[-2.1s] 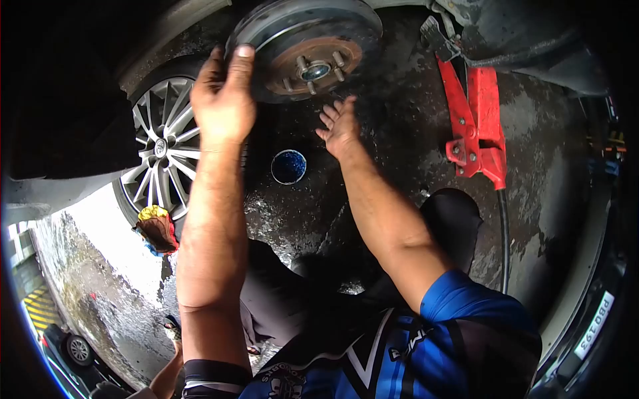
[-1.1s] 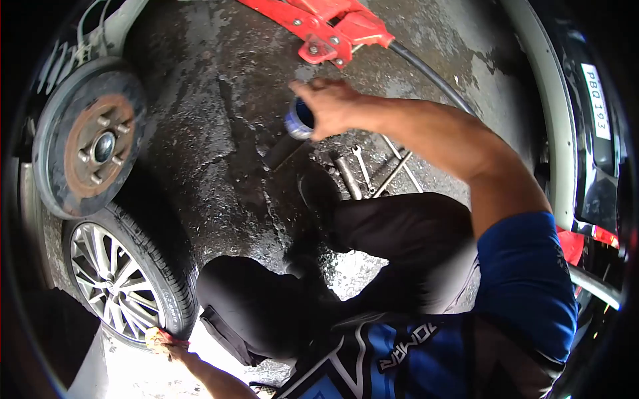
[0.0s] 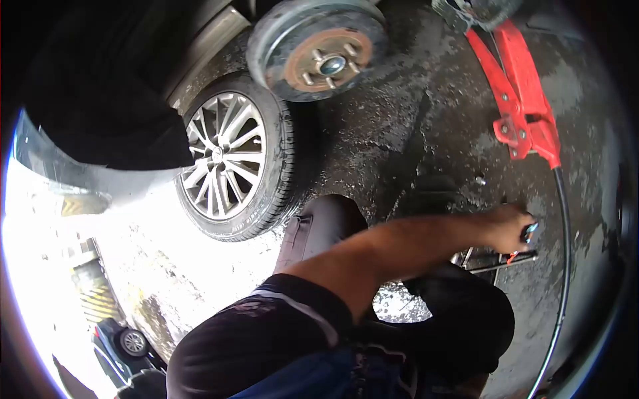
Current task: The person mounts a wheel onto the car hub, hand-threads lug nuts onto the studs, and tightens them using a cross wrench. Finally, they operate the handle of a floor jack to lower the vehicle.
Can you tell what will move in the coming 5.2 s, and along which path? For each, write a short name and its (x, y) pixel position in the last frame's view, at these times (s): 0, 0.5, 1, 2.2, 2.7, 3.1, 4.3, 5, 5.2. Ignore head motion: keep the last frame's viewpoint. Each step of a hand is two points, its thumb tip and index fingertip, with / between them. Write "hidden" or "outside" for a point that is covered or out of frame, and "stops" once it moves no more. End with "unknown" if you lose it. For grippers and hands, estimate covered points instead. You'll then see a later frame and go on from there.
silver alloy wheel with tire: (219, 155) (219, 155) (221, 155) (253, 307) (244, 331) (302, 279) (346, 111) (358, 124) (354, 114)
left hand: (521, 249)/(526, 225) (277, 214)/(270, 198) (253, 310)/(248, 303) (229, 383)/(240, 363) (179, 387)/(165, 344) (230, 378)/(207, 347) (274, 200)/(281, 171) (244, 97)/(252, 88) (240, 85)/(246, 81)
right hand: (487, 300)/(501, 296) (340, 176)/(336, 144) (240, 180)/(225, 156) (249, 348)/(249, 314) (263, 364)/(261, 340) (356, 339)/(331, 320) (425, 141)/(424, 111) (414, 42)/(411, 31) (410, 32)/(405, 23)

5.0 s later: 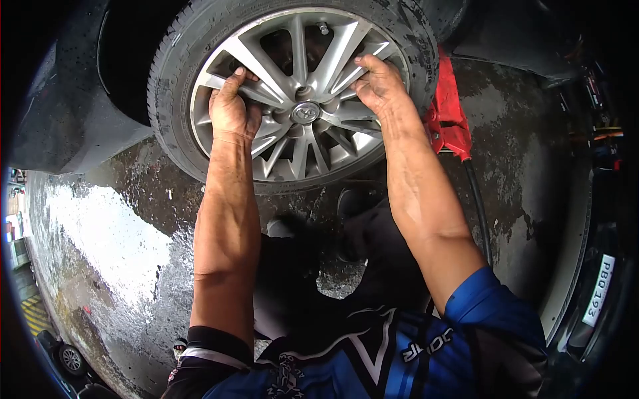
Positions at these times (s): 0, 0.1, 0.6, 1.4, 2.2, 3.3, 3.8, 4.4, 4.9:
silver alloy wheel with tire: (305, 110) (303, 104) (298, 97) (300, 90) (294, 88) (294, 89) (287, 81) (296, 81) (294, 82)
chrome lug nut: hidden hidden hidden hidden hidden (307, 91) (280, 80) stops
left hand: (242, 69)/(247, 66) (244, 60)/(247, 59) (233, 62)/(239, 60) (232, 87)/(234, 67) (235, 91)/(237, 75) (236, 90)/(235, 71) (237, 90)/(238, 71) (238, 89)/(239, 79) (236, 89)/(239, 71)
right hand: (358, 56)/(357, 49) (356, 50)/(355, 44) (334, 40)/(332, 38) (319, 41)/(318, 43) (437, 180)/(441, 176) (313, 100)/(314, 92) (284, 76)/(292, 80) (284, 80)/(288, 84) (287, 79)/(293, 83)

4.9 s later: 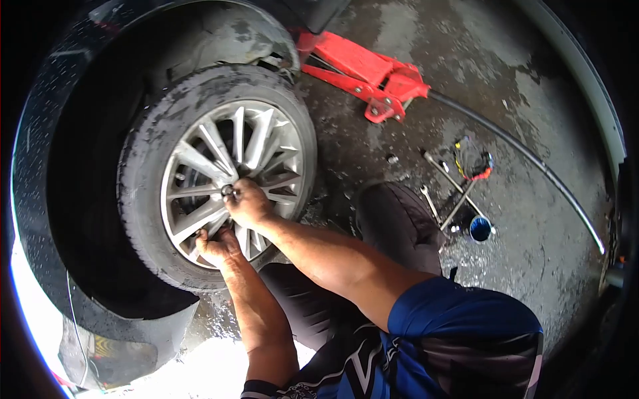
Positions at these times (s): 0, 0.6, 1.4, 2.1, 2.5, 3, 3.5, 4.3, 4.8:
chrome lug nut: (392, 159) (363, 158) (295, 160) (248, 168) (233, 176) (247, 162) (260, 152) (277, 151) (277, 151)
chrome lug nut: (400, 184) (400, 184) (400, 184) (400, 184) (400, 184) (400, 184) (400, 184) (395, 199) (394, 205)
left hand: (204, 229)/(196, 214) (202, 230)/(196, 220) (202, 229)/(203, 223) (135, 189)/(111, 206) (132, 190)/(112, 205) (130, 193)/(116, 205) (125, 197)/(114, 209) (120, 205)/(109, 220) (124, 199)/(114, 208)
right hand: (225, 191)/(234, 188) (377, 155)/(377, 156) (295, 162)/(293, 158) (241, 176)/(245, 172) (249, 175)/(249, 172) (233, 171)/(235, 173) (242, 159)/(243, 175) (358, 172)/(357, 169) (401, 203)/(401, 205)

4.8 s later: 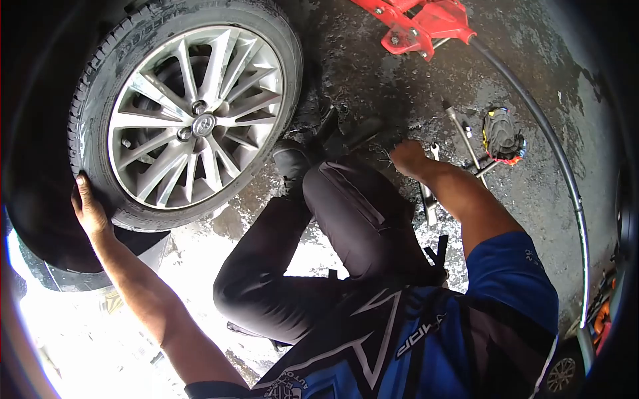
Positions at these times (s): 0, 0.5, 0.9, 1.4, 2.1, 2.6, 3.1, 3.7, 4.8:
silver alloy wheel with tire: (203, 124) (201, 125) (198, 122) (195, 121) (210, 113) (207, 112) (204, 110) (200, 105) (200, 116)
chrome lug nut: (393, 158) (367, 131) (239, 103) (236, 97) (308, 70) outside (189, 38) (192, 98) (193, 103)
left hand: (80, 175)/(80, 176) (80, 174)/(79, 177) (76, 176)/(86, 169) (94, 204)/(102, 190) (73, 138)/(60, 147) (118, 215)/(120, 214) (92, 67)/(63, 75) (110, 45)/(76, 58) (99, 63)/(70, 79)
right hand: (403, 158)/(403, 160) (362, 122)/(370, 123) (245, 105)/(246, 107) (243, 99)/(237, 101) (294, 60)/(299, 65) outside (186, 45)/(197, 43) (192, 95)/(199, 96) (260, 96)/(269, 101)

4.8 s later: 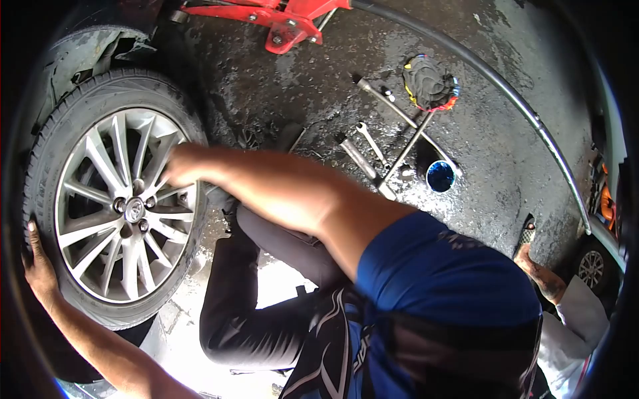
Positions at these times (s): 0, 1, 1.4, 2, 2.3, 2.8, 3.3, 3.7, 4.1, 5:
chrome lug nut: (388, 95) (306, 78) (137, 195) (126, 233) (124, 232) (126, 234) (125, 232) stops
right hand: (168, 172)/(179, 168) (313, 81)/(310, 74) (138, 199)/(138, 195) (124, 229)/(127, 226) (123, 226)/(130, 222) (127, 231)/(135, 224) (123, 220)/(131, 227) (144, 218)/(148, 217) (382, 119)/(384, 115) (369, 148)/(369, 142)

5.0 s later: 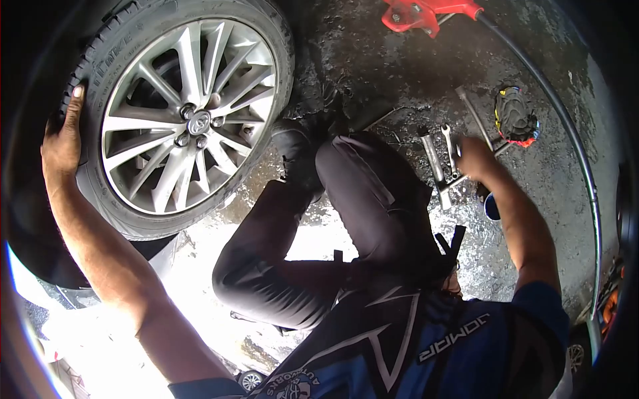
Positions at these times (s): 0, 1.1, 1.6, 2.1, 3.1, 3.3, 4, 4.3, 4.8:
silver alloy wheel with tire: (198, 123) (194, 115) (197, 112) (196, 106) (179, 118) (187, 116) (202, 108) stops
chrome lug nut: hidden (209, 92) (189, 103) (188, 99) (222, 95) (222, 95) (222, 95) (222, 95) hidden
left hand: (84, 88)/(59, 99) (88, 198)/(84, 205) (78, 137)/(62, 157) (79, 127)/(60, 150) (82, 195)/(85, 198) (128, 177)/(134, 169) (150, 158)/(156, 149) (147, 160)/(154, 150) (144, 162)/(150, 152)
right hand: (456, 151)/(457, 146) (208, 89)/(219, 92) (186, 100)/(197, 102) (187, 93)/(196, 105) (199, 33)/(208, 38) (199, 40)/(204, 45) (201, 46)/(209, 46) (310, 49)/(314, 33) (486, 151)/(498, 138)

